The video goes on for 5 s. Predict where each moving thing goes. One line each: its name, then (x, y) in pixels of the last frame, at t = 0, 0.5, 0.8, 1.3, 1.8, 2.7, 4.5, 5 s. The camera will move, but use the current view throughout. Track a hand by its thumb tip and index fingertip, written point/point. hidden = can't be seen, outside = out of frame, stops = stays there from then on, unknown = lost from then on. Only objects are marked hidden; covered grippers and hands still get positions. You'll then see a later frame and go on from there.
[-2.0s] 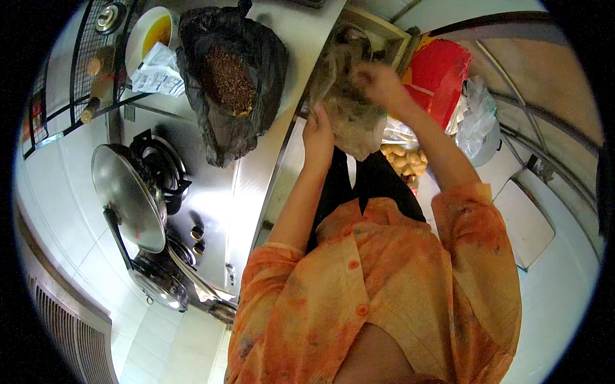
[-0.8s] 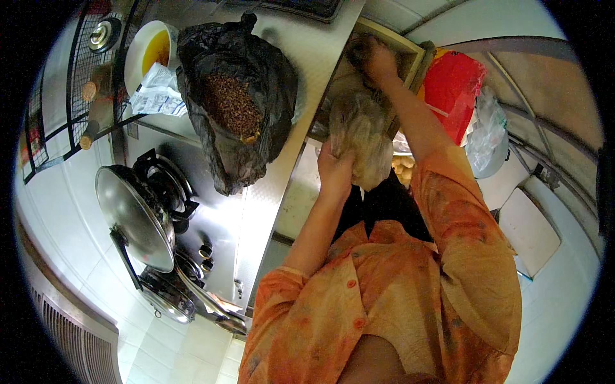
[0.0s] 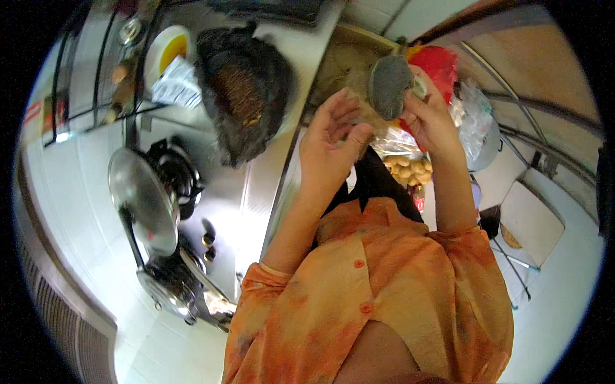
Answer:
small knotted clear bag of dark spice: (394, 86) (240, 190) (214, 260) (219, 283) (219, 268) (228, 244) (343, 166) (342, 164)
left hand: (368, 128)/(346, 94) (237, 208)/(237, 195) (224, 278)/(216, 270) (229, 297)/(225, 291) (231, 278)/(224, 276) (240, 258)/(222, 251) (347, 168)/(345, 156) (347, 168)/(344, 154)
right hand: (405, 90)/(400, 68) (244, 212)/(233, 176) (210, 279)/(199, 253) (221, 301)/(203, 281) (226, 284)/(204, 269) (223, 252)/(217, 233) (319, 124)/(318, 124) (327, 130)/(323, 123)

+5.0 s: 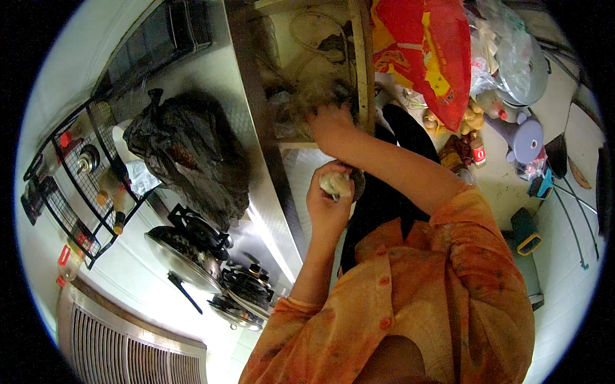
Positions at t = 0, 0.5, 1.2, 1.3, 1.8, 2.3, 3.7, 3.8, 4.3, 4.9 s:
small knotted clear bag of dark spice: (344, 183) (344, 182) (340, 180) (339, 179) (333, 179) (332, 180) (337, 189) (337, 189) (334, 190) (329, 185)
crumpled yellowish translucent plastic bag: (322, 91) (310, 115) (310, 115) (310, 115) (310, 115) (310, 115) (310, 115) (310, 115) (320, 139) (309, 57)
green and white seasoning packet: (264, 48) (264, 48) (284, 63) (285, 62) (276, 43) (276, 43) (295, 41) (285, 46) (292, 76) (292, 76)
left hand: (353, 183)/(342, 171) (349, 184)/(340, 174) (349, 180)/(336, 170) (349, 180)/(336, 170) (352, 178)/(336, 166) (347, 179)/(332, 170) (348, 190)/(332, 180) (348, 189)/(332, 179) (344, 189)/(330, 180) (338, 187)/(324, 176)
right hand: (324, 131)/(318, 123) (275, 81)/(277, 75) (303, 89)/(311, 76) (309, 91)/(313, 76) (267, 93)/(262, 86) (289, 75)/(289, 57) (320, 59)/(320, 39) (304, 52)/(307, 32) (302, 106)/(300, 76) (312, 32)/(310, 22)

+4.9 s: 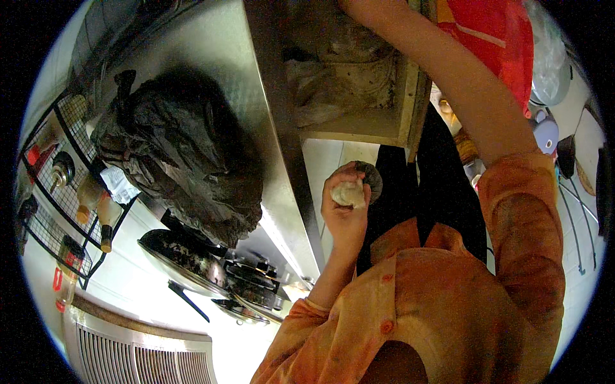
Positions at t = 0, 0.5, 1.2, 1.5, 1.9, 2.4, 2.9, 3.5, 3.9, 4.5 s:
small knotted clear bag of dark spice: (357, 187) (356, 187) (364, 190) (363, 191) (365, 196) (354, 212) (361, 220) (347, 220) (334, 223) (351, 220)
crumpled yellowish translucent plastic bag: (346, 24) (359, 31) (359, 31) (359, 31) (359, 31) (359, 31) (359, 31) (359, 31) (359, 31) hidden
white plastic bag with red print: (312, 91) (312, 91) (342, 43) (344, 101) (347, 100) (356, 122) (362, 125) (341, 93) (327, 110) hidden
left hand: (367, 189)/(353, 177) (366, 187)/(352, 176) (374, 191)/(360, 178) (374, 190)/(361, 180) (373, 195)/(361, 185) (366, 208)/(351, 201) (370, 213)/(356, 207) (356, 215)/(334, 208) (344, 215)/(324, 211) (358, 216)/(342, 208)
right hand: outside (335, 85)/(318, 61) (359, 40)/(348, 28) (362, 103)/(358, 96) (354, 105)/(345, 94) (381, 99)/(362, 64) (369, 94)/(366, 79) (349, 112)/(346, 104) (341, 97)/(333, 78) (275, 81)/(267, 61)

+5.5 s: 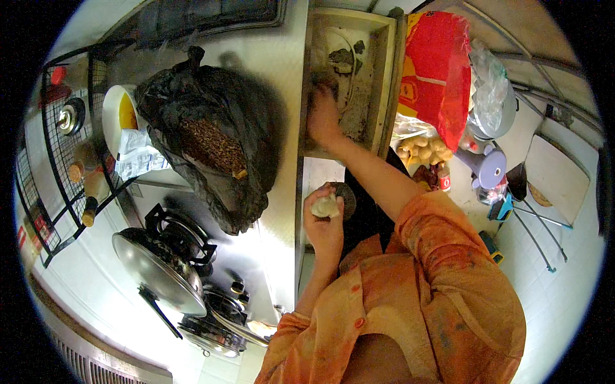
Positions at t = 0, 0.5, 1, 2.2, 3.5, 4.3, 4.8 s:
small crumpled gray spice bag: (341, 60) (341, 60) (341, 60) (344, 75) (397, 55) (336, 50) (336, 50)
right hand: (307, 102)/(312, 87) (333, 88)/(341, 70) (334, 82)/(339, 70) (344, 80)/(356, 70) (408, 53)/(407, 56) (368, 109)/(367, 101) (347, 124)/(350, 123)

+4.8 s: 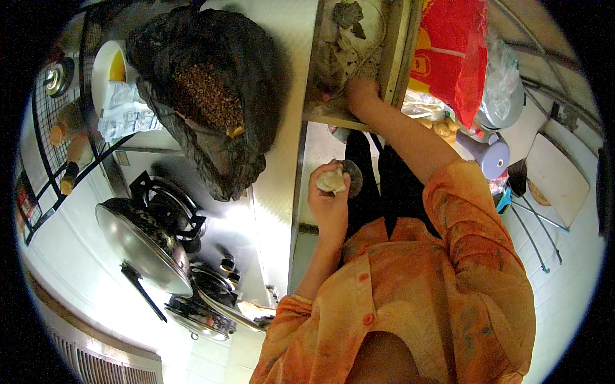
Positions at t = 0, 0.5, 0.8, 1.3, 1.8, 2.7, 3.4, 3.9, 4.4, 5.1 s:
small knotted clear bag of dark spice: (340, 180) (335, 178) (332, 184) (273, 179) (232, 171) (287, 226) (324, 200) (327, 197) (317, 209) (334, 203)
black plastic bag of peppercorns: (207, 96) (207, 96) (207, 96) (190, 90) (200, 118) (399, 16) (351, 21) (353, 22) (340, 10) (340, 10)
left hand: (348, 176)/(335, 166) (345, 174)/(331, 164) (339, 180)/(325, 170) (276, 174)/(228, 173) (243, 170)/(215, 150) (309, 223)/(267, 185) (341, 199)/(318, 167) (341, 196)/(317, 168) (330, 209)/(307, 184) (348, 203)/(328, 174)
right hand: (353, 95)/(356, 93) (355, 97)/(356, 92) (346, 81)/(347, 44) (213, 67)/(181, 20) (243, 150)/(165, 135) outside (347, 5)/outside (344, 16)/(341, 1) (217, 138)/(216, 131) (350, 10)/(352, 4)

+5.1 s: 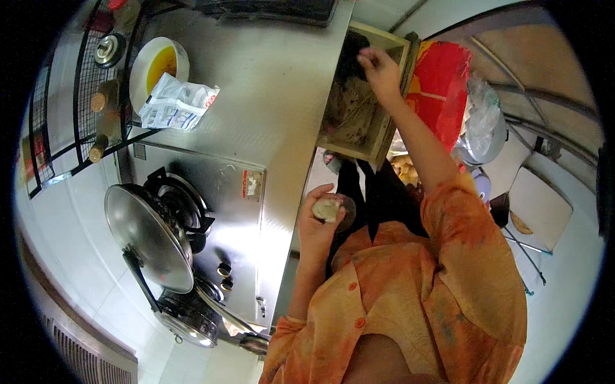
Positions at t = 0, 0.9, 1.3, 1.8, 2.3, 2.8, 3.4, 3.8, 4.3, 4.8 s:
small knotted clear bag of dark spice: (333, 211) (336, 215) (339, 211) (291, 211) (289, 288) (307, 353) (319, 354) (337, 349) (372, 352) (357, 361)
wooden drawer: (365, 94) (362, 92) (341, 71) hidden hidden hidden hidden hidden hidden hidden
left hand: (345, 212)/(331, 187) (347, 219)/(336, 197) (350, 212)/(337, 190) (287, 211)/(262, 189) (286, 292)/(253, 274) (310, 350)/(290, 355) (325, 354)/(322, 356) (338, 350)/(338, 352) (373, 351)/(375, 352) (360, 361)/(361, 363)
right hand: (360, 57)/(361, 51) (406, 90)/(392, 92) (361, 67)/(335, 74) (336, 104)/(332, 110) (308, 261)/(295, 252) (303, 352)/(295, 350) (317, 354)/(317, 353) (336, 348)/(335, 347) (368, 352)/(365, 352) (351, 362)/(353, 359)

